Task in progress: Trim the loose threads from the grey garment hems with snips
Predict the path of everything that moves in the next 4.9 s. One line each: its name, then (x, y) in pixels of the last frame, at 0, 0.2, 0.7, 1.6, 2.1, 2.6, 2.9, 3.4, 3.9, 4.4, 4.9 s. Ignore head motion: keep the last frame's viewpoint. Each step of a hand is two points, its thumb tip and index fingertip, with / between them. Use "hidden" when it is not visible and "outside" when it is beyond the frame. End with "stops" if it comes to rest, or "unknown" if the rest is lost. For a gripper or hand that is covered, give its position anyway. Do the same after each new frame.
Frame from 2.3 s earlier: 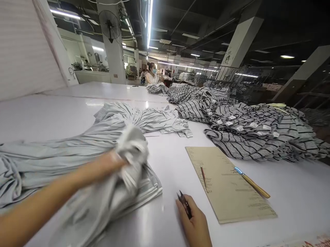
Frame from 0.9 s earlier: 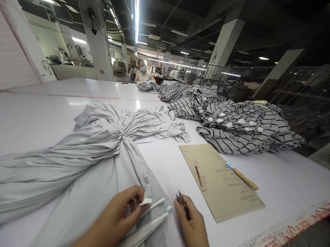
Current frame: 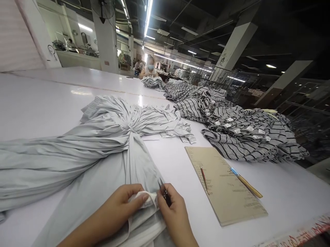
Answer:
black thread snips: (164, 192) (170, 208) (155, 216) (165, 213) (196, 217) (203, 219) (199, 226) (182, 224) (179, 229) (174, 235) (175, 233)
bundle of grey garments with white hems: (111, 165) (109, 166) (108, 167) (111, 166) (114, 162) (123, 165) (119, 163) stops
left hand: (151, 194)/(142, 208) (149, 183)/(142, 204) (151, 191)/(142, 210) (147, 185)/(148, 194) (166, 192)/(162, 197) (151, 178)/(147, 163) (165, 206)/(162, 212) (154, 219)/(155, 216) (159, 215)/(161, 217) (164, 215)/(160, 216) (164, 214)/(159, 219)
right hand: (160, 190)/(162, 200) (158, 203)/(159, 206) (151, 213)/(148, 216) (159, 210)/(159, 218) (189, 211)/(187, 219) (195, 213)/(192, 219) (189, 220)/(187, 226) (172, 218)/(170, 222) unknown

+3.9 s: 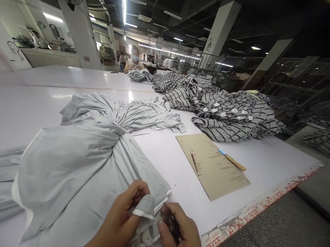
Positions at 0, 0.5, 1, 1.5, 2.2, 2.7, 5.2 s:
black thread snips: (167, 212) (164, 217) (163, 215) (161, 218) (162, 218) (162, 222) (195, 211)
left hand: (147, 203)/(148, 205) (150, 202)/(146, 204) (150, 201)/(145, 206) (148, 204)/(146, 205) (149, 190)/(143, 215) (149, 188)/(143, 216) (162, 190)/(157, 198)

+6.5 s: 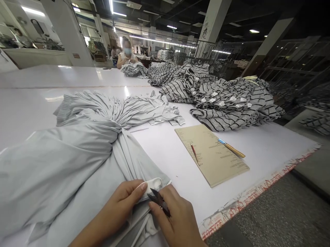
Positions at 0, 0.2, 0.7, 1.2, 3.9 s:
black thread snips: (159, 201) (162, 203) (158, 204) (157, 206) (173, 173)
bundle of grey garments with white hems: (93, 161) (92, 161) (92, 161) (93, 161) (89, 168)
right hand: (153, 201)/(155, 205) (156, 201)/(157, 207) (152, 202)/(153, 207) (153, 202)/(153, 210) (163, 172)/(168, 163)

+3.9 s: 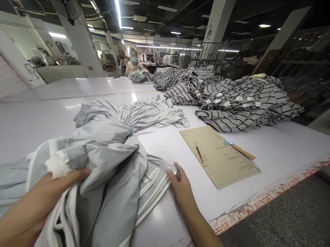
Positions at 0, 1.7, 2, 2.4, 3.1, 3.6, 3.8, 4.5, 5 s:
black thread snips: (178, 172) (125, 171) (185, 152) (205, 169) (209, 194) (190, 219) (192, 217) (182, 229) (194, 219)
bundle of grey garments with white hems: (103, 165) (101, 164) (102, 166) (114, 160) (115, 159) (117, 158) stops
right hand: (168, 171)/(173, 163) (111, 178)/(117, 179) (173, 158)/(173, 155) (195, 168)/(195, 165) (198, 188)/(196, 189) (182, 217)/(179, 212) (188, 217)/(184, 217) (172, 230)/(176, 234) (182, 212)/(181, 217)

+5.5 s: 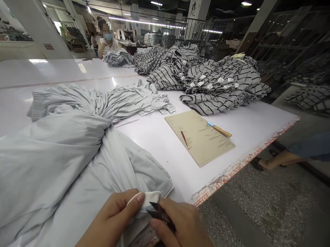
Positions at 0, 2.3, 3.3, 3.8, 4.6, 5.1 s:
black thread snips: (161, 215) (157, 216) (147, 222) (145, 221) (160, 205) (147, 224)
bundle of grey garments with white hems: (86, 156) (88, 157) hidden hidden (81, 161) (83, 160)
right hand: (151, 221)/(156, 217) (141, 222)/(147, 221) (134, 235)/(142, 224) (133, 230)/(141, 223) (147, 209)/(154, 213) (135, 228)/(143, 227)

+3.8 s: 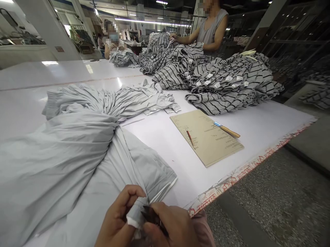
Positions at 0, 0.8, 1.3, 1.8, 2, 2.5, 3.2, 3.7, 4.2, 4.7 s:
black thread snips: (153, 218) (167, 203) (155, 220) (159, 221) (177, 198) (190, 192) (192, 191) (176, 200) (177, 217) (168, 233)
right hand: (142, 225)/(148, 219) (155, 205)/(161, 210) (143, 224)/(150, 223) (148, 225)/(149, 226) (169, 199)/(171, 208) (181, 189)/(183, 197) (181, 188)/(184, 195) (164, 200)/(164, 202) (169, 219)/(168, 220) (170, 235)/(162, 232)

